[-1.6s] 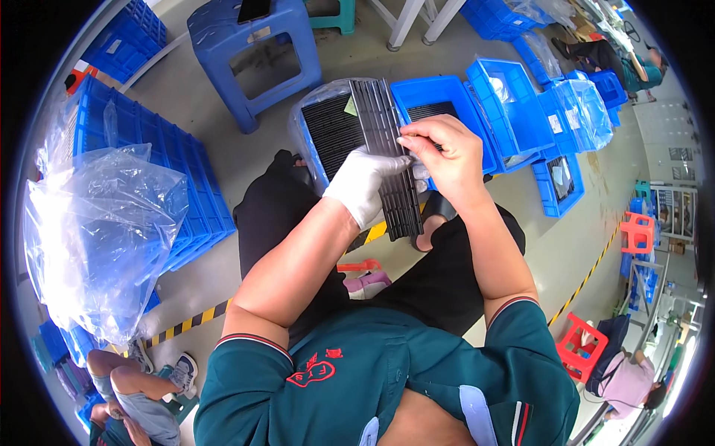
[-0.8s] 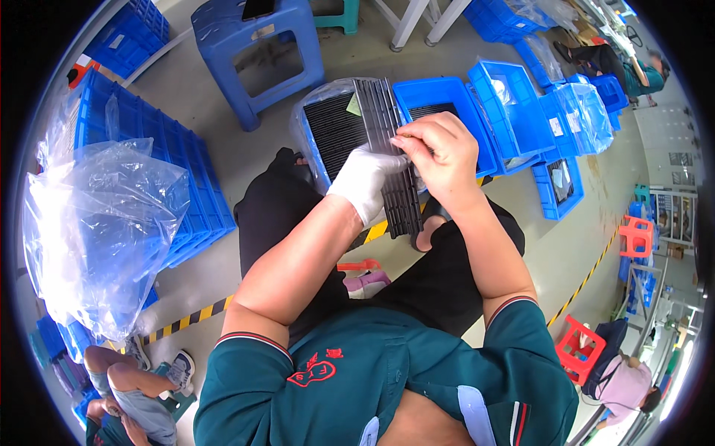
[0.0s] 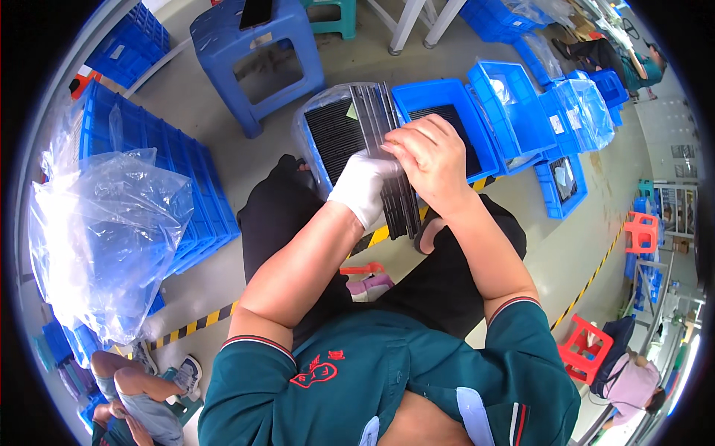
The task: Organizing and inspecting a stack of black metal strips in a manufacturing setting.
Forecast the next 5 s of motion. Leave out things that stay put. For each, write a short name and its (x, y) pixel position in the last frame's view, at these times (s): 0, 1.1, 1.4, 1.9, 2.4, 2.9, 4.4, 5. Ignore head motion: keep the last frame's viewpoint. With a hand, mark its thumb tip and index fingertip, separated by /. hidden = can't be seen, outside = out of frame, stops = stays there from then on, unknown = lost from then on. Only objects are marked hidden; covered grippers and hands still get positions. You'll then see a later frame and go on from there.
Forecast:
bundle of black metal strips: (387, 159) (391, 159) (390, 158) (392, 160) (391, 160) (394, 161) (360, 142) (355, 142)
small thin metal pick tool: (382, 145) (385, 148) (394, 137) (380, 148) (383, 147) (387, 146) (395, 144) (389, 149)
left hand: (401, 163)/(404, 151) (405, 162)/(409, 150) (408, 160)/(411, 144) (409, 160)/(412, 150) (408, 163)/(412, 147) (407, 160)/(411, 148) (368, 118)/(376, 114) (367, 121)/(374, 117)

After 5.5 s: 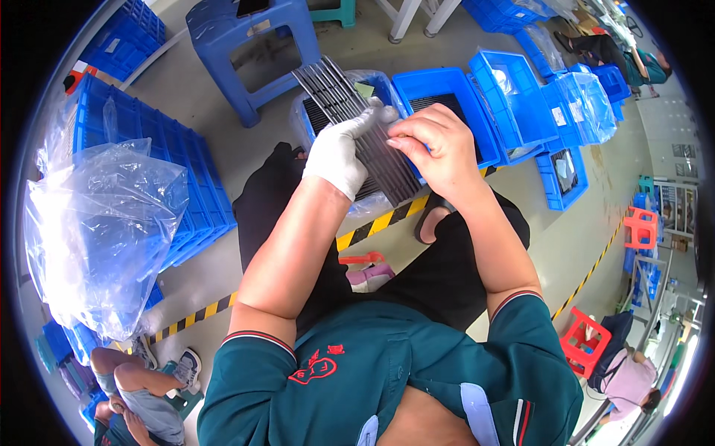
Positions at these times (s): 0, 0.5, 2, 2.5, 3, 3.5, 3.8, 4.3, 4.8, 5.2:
small thin metal pick tool: (390, 138) (389, 136) (382, 137) (384, 135) (379, 137) (374, 138) (373, 141) (372, 145) stops
right hand: (392, 141)/(399, 135) (397, 138)/(400, 130) (386, 138)/(393, 131) (390, 136)/(396, 131) (375, 151)/(383, 142) (378, 143)/(386, 134) (372, 151)/(379, 141) (379, 147)/(384, 138) stops

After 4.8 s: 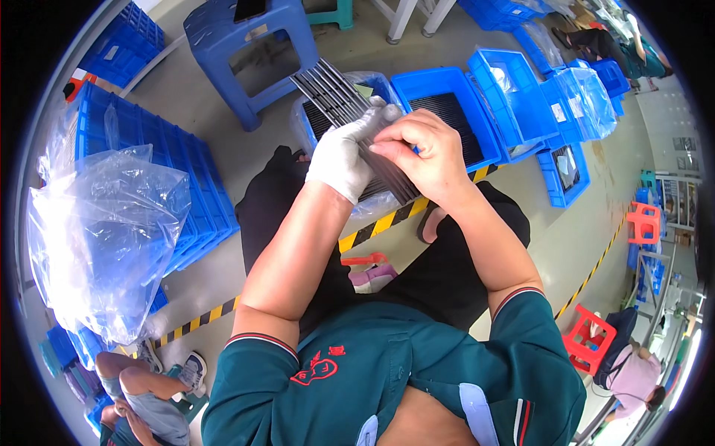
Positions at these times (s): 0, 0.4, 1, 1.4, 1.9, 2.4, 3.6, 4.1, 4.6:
bundle of black metal strips: (356, 132) (353, 132) (374, 155) (416, 143) (427, 93) (420, 93) hidden hidden hidden
small thin metal pick tool: (372, 146) (370, 148) (448, 173) (489, 189) (528, 206) hidden (517, 204) (510, 220) (497, 214)
left hand: (372, 108)/(379, 103) (370, 110)/(377, 103) (385, 137)/(391, 136) (431, 140)/(430, 142) (423, 97)/(420, 93) (426, 94)/(425, 91) (414, 89)/(415, 86) (346, 147)/(341, 137) (347, 142)/(347, 129)
right hand: (376, 149)/(383, 140) (378, 153)/(382, 143) (421, 180)/(430, 174) (493, 218)/(504, 209) (531, 213)/(535, 205) (523, 197)/(525, 187) (524, 209)/(524, 202) (512, 229)/(519, 214) (498, 223)/(506, 209)

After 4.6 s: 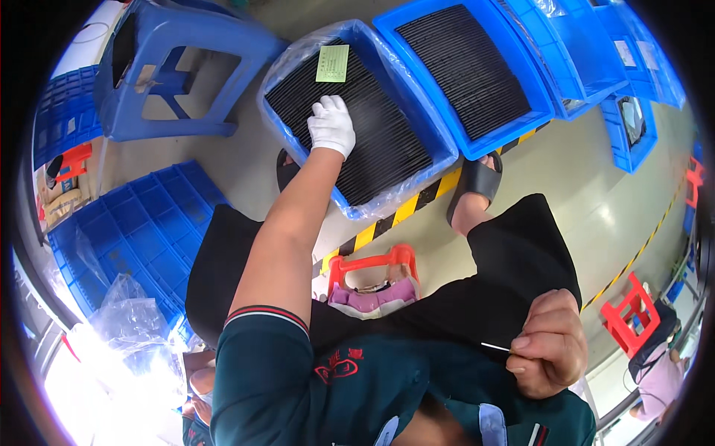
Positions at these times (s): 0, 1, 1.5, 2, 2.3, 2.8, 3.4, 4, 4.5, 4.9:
bundle of black metal strips: hidden hidden (367, 130) (407, 309) (377, 358) (255, 296) (241, 272) (301, 289) (312, 268) (323, 256)
small thin metal pick tool: (497, 348) (493, 355) (492, 340) (495, 217) (332, 329) (345, 294) (369, 230) (322, 286) (290, 288) (297, 285)
left hand: (336, 121)/(330, 104) (334, 110)/(330, 110) (375, 115)/(384, 120) (420, 316)/(457, 280) (392, 353)/(426, 329) (197, 262)/(221, 277) (186, 298)/(188, 276) (330, 314)/(353, 249) (340, 277)/(342, 238) (346, 262)/(349, 232)
right hand: (490, 365)/(513, 344) (488, 375)/(508, 352) (495, 340)/(515, 335) (545, 229)/(519, 181) (318, 329)/(317, 314) (489, 224)/(457, 180) (435, 236)/(412, 217) (331, 287)/(326, 273) (307, 286)/(313, 293) (306, 279)/(315, 288)

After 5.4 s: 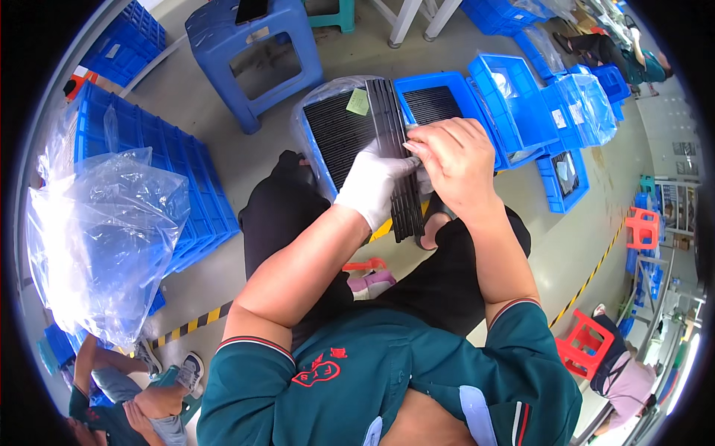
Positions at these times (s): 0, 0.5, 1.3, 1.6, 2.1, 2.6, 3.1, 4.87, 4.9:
small thin metal pick tool: (404, 143) (418, 130) (404, 149) (407, 146) (400, 138) (406, 137) (395, 135) (409, 129) (409, 129)
left hand: (413, 157)/(418, 137) (423, 159)/(432, 142) (420, 164)/(426, 146) (420, 163)/(424, 145) (415, 160)/(420, 138) (418, 157)/(420, 135) (409, 154)/(411, 127) (412, 151)/(420, 136) (412, 151)/(420, 136)
right hand: (413, 143)/(419, 137) (425, 132)/(429, 126) (412, 149)/(420, 144) (415, 147)/(421, 141) (410, 141)/(418, 139) (410, 140)/(418, 137) (402, 139)/(414, 131) (407, 131)/(417, 127) (408, 131)/(418, 127)

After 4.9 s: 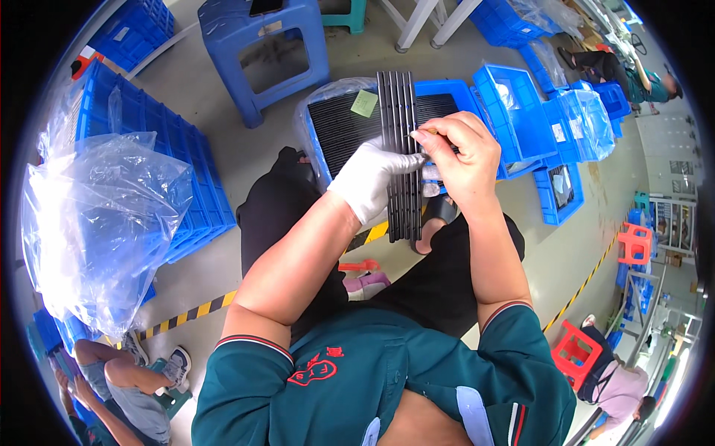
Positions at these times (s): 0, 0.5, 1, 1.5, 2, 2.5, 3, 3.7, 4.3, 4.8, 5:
bundle of black metal strips: (401, 155) (402, 157) (402, 156) (402, 155) (397, 156) (401, 160) (402, 159) (400, 159) (399, 161) (380, 144) (379, 144)
small thin metal pick tool: (419, 133) (402, 142) (419, 131) (409, 137) (423, 135) (392, 145) (409, 134) (396, 141) (407, 144) (416, 146) (410, 145)
left hand: (419, 155)/(427, 141) (418, 161)/(424, 148) (420, 152)/(427, 140) (419, 154)/(427, 141) (418, 152)/(424, 140) (416, 157)/(420, 146) (418, 154)/(423, 141) (415, 149)/(419, 145) (415, 146)/(418, 137) (390, 115)/(396, 112) (386, 116)/(394, 113)
right hand: (417, 135)/(427, 131) (410, 144)/(418, 138) (415, 137)/(422, 131) (412, 143)/(412, 131) (415, 140)/(421, 133) (399, 145)/(404, 142) (405, 140)/(407, 133) (398, 144)/(403, 139) (431, 132)/(440, 131) (419, 147)/(424, 143) (413, 148)/(419, 144)

